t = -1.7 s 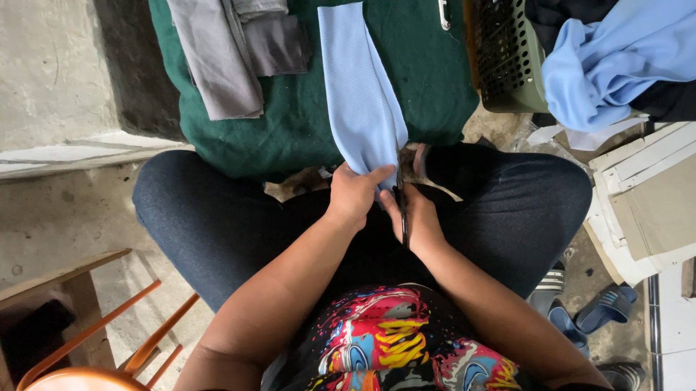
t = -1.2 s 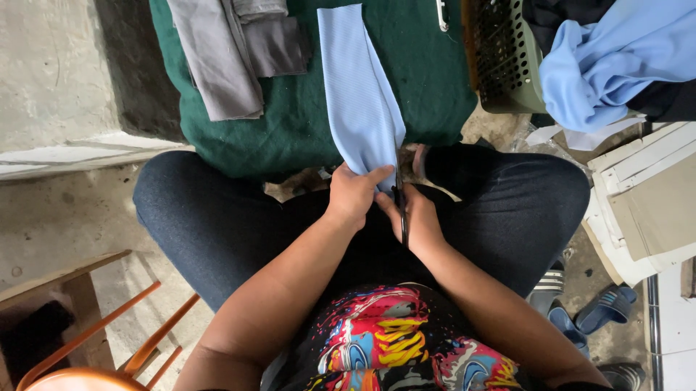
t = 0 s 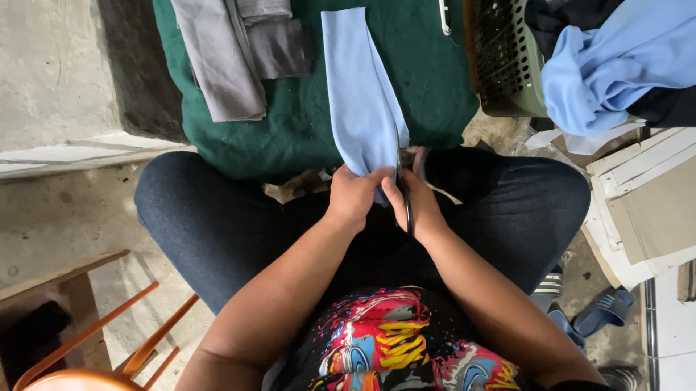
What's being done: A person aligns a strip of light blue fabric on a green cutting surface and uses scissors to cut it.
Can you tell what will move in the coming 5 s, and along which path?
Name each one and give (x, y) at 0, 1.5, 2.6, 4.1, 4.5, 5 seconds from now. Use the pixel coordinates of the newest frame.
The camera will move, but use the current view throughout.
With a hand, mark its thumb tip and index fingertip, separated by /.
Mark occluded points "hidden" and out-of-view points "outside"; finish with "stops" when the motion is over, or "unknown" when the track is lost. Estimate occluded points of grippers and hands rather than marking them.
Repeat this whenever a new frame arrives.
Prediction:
black-handled scissors: (403, 187) (403, 183) (412, 171) (405, 160) stops
right hand: (382, 171)/(390, 181) (380, 174)/(394, 186) (391, 173)/(402, 178) (386, 152)/(397, 168) stops

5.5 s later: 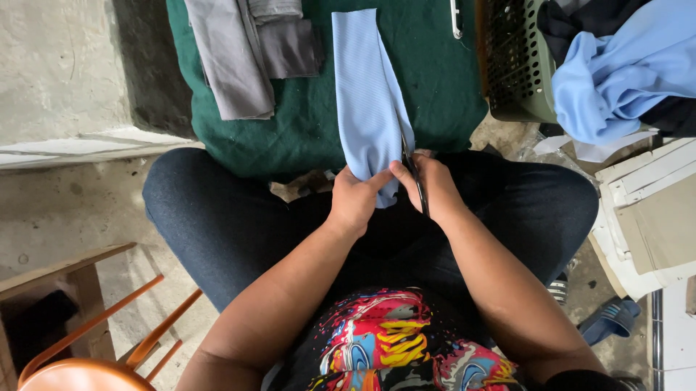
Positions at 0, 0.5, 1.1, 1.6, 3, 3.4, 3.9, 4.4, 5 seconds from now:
black-handled scissors: (410, 161) (409, 156) (407, 145) stops
left hand: (398, 167)/(376, 159) (397, 166)/(372, 158) (396, 166)/(369, 158) (394, 169)/(371, 160) (387, 147)/(365, 104) (382, 120)/(372, 80) (383, 120)/(374, 79) stops
right hand: (387, 157)/(404, 177) (394, 157)/(403, 169) (388, 143)/(401, 166) (385, 144)/(403, 166) (393, 157)/(408, 152) (386, 153)/(412, 154) (394, 152)/(408, 161) (400, 150)/(410, 158) (388, 151)/(411, 157)

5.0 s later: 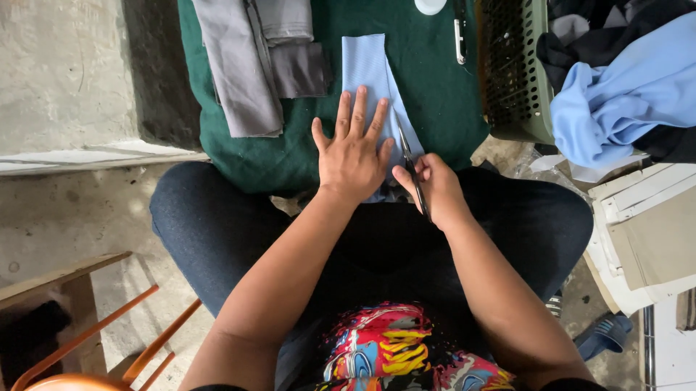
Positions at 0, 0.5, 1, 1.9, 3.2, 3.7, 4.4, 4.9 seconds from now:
black-handled scissors: (410, 164) (410, 163) (420, 168) (404, 153) (404, 153) (408, 156) (403, 153) (397, 144)
left hand: (390, 141)/(385, 100) (390, 140)/(382, 100) (390, 141)/(382, 99) (390, 142)/(383, 101) (390, 143)/(381, 101) (389, 134)/(381, 100) (384, 128)/(377, 85) (385, 127)/(377, 85)
right hand: (393, 170)/(414, 175) (393, 168)/(416, 175) (401, 171)/(426, 180) (388, 159)/(410, 166) (388, 157)/(409, 167) (392, 158)/(409, 169) (379, 157)/(408, 166) (376, 149)/(406, 161)

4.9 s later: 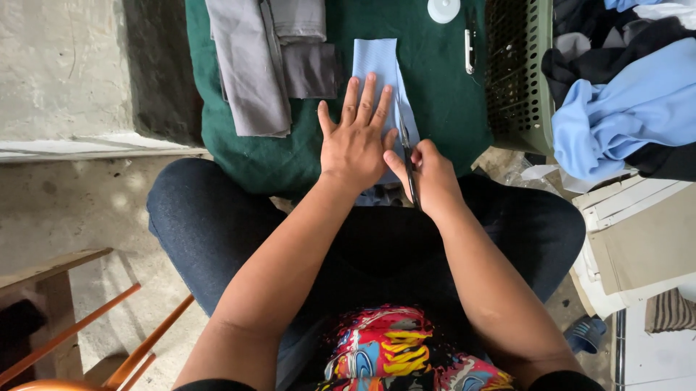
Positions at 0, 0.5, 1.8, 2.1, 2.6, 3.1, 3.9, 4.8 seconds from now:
black-handled scissors: (406, 149) (406, 148) (404, 145) (404, 144) (404, 146) (407, 139) (402, 139) (397, 131)
right hand: (385, 153)/(412, 166) (387, 148)/(408, 167) (388, 144)/(404, 166) (386, 145)/(404, 165) (384, 147)/(406, 165) (393, 131)/(403, 160) (381, 132)/(405, 159) (371, 118)/(396, 150)

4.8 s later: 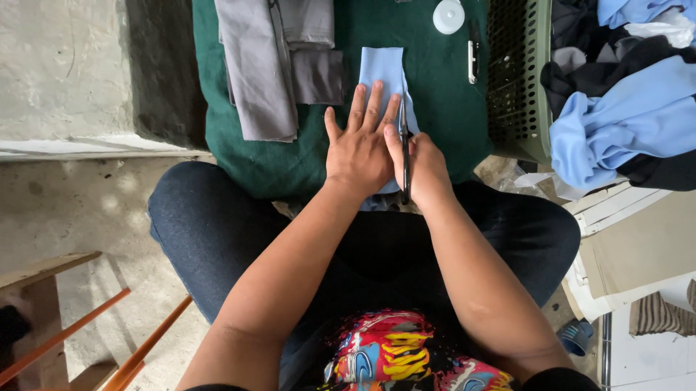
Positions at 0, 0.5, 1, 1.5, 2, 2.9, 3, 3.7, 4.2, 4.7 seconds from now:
black-handled scissors: (403, 138) (414, 149) (459, 191) (446, 150) (431, 145) (505, 92) (483, 106) (421, 158) (422, 150) (417, 150)
left hand: (394, 143)/(397, 96) (399, 138)/(399, 100) (400, 133)/(398, 99) (370, 86)/(365, 52) (377, 92)/(376, 54) (403, 117)/(393, 73) stops
right hand: (379, 125)/(401, 156) (401, 132)/(408, 168) (438, 189)/(457, 201) (420, 163)/(447, 141) (424, 163)/(438, 134) (483, 109)/(513, 84) (467, 123)/(490, 103) (415, 167)/(419, 176) (411, 156)/(420, 180) (409, 160)/(419, 168)

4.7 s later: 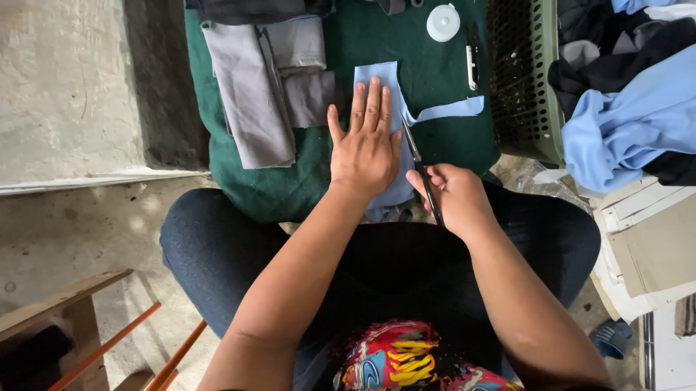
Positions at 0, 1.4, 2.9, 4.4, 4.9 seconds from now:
black-handled scissors: (418, 164) (406, 161) (409, 161) (406, 158) (401, 165)
right hand: (408, 176)/(421, 182) (391, 166)/(409, 174) (395, 165)/(413, 171) (385, 162)/(415, 167) (374, 172)/(411, 170)

